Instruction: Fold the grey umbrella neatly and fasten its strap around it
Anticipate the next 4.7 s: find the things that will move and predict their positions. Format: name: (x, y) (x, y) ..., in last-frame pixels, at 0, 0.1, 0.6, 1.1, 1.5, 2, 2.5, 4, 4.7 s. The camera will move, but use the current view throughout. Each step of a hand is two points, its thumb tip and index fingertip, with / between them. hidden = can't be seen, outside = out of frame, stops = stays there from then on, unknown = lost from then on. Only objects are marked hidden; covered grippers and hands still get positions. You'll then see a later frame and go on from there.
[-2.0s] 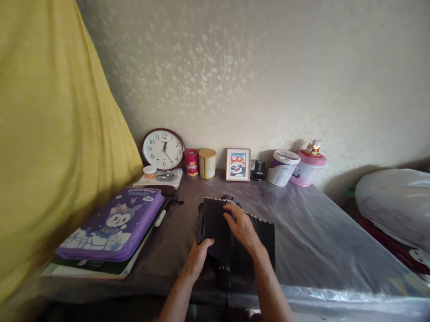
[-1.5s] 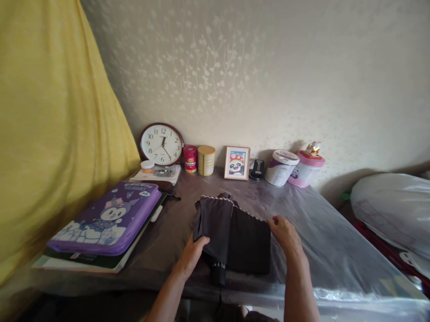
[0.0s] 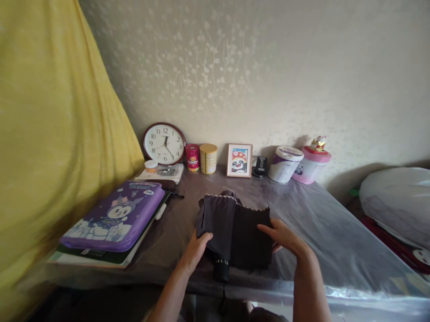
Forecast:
right hand: (257, 228)/(260, 233) (255, 231)/(258, 235) (236, 209)/(235, 218) (211, 210)/(210, 217) (216, 212)/(210, 208) (272, 217)/(270, 220) (262, 218)/(263, 218) (214, 209)/(210, 210) (263, 214)/(263, 215)

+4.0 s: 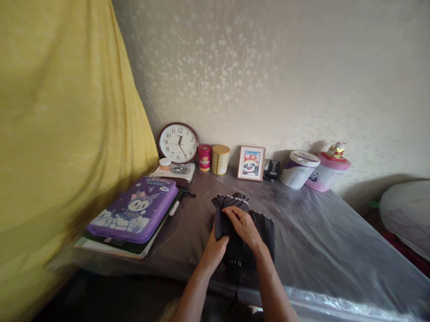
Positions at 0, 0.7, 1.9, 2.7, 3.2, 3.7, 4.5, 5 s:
left hand: (228, 235)/(224, 214) (229, 237)/(225, 213) (231, 236)/(229, 215) (230, 232)/(230, 217) (233, 235)/(231, 222) stops
right hand: (228, 210)/(223, 211) (275, 219)/(275, 220) (268, 219)/(268, 228) (239, 210)/(241, 220) (233, 214)/(226, 214) (268, 213)/(265, 210) (266, 216)/(263, 216) (262, 220)/(266, 230)

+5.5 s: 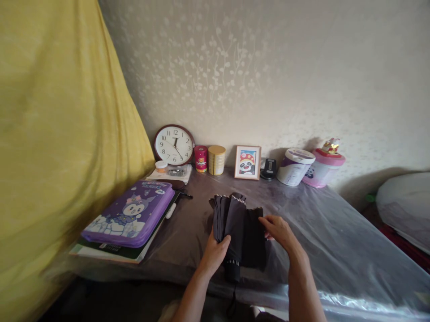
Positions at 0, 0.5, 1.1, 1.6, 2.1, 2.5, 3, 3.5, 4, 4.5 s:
left hand: (229, 235)/(229, 223) (229, 235)/(229, 225) (229, 235)/(228, 227) (224, 234)/(223, 226) (217, 230)/(220, 227) (227, 230)/(215, 212) (222, 237)/(220, 219) (221, 236)/(222, 223) stops
right hand: (260, 218)/(262, 228) (254, 225)/(256, 230) (257, 225)/(262, 232) (244, 211)/(244, 218) (229, 208)/(235, 218) (224, 209)/(228, 218) (222, 213)/(216, 210) (267, 216)/(263, 218) (267, 217)/(263, 220) (259, 213)/(256, 213)

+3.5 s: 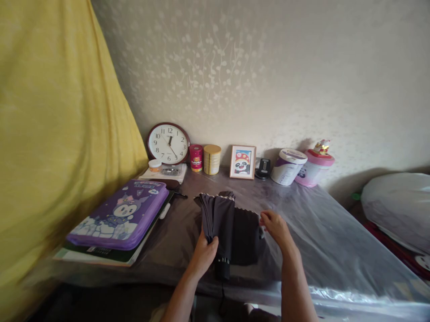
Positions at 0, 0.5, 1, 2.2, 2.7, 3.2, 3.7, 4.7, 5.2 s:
right hand: (262, 215)/(258, 217) (261, 216)/(257, 219) (254, 212)/(251, 212) (247, 222)/(249, 229) (245, 229)/(249, 234) (244, 216)/(246, 225) (221, 214)/(224, 224) (257, 217)/(251, 221) (252, 215)/(247, 211)

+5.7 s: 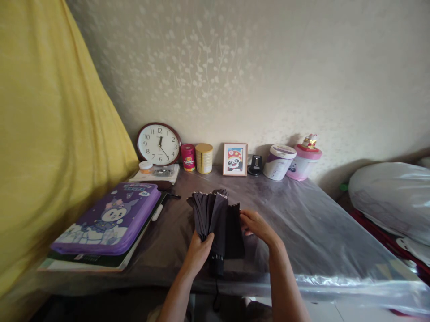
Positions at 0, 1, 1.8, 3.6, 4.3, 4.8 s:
right hand: (240, 217)/(236, 220) (233, 217)/(234, 224) (233, 224)/(236, 226) (220, 218)/(220, 224) (223, 217)/(219, 214) (227, 213)/(226, 210)

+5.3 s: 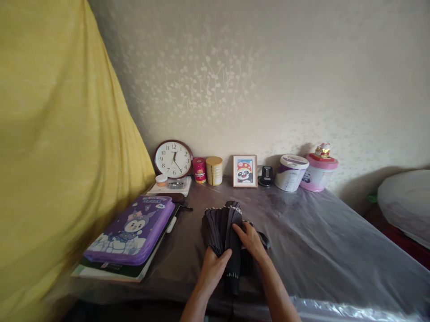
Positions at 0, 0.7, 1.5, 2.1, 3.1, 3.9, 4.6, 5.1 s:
dark grey folding umbrella: (230, 242) (232, 239) (237, 236) (236, 233) (241, 223) (246, 230) (247, 235) (247, 237)
left hand: (231, 249)/(231, 237) (234, 249)/(232, 238) (240, 246)/(235, 234) (240, 244)/(234, 229) (233, 239)/(244, 265) (248, 259)/(249, 268) (254, 269)/(249, 277) (254, 271)/(253, 269)

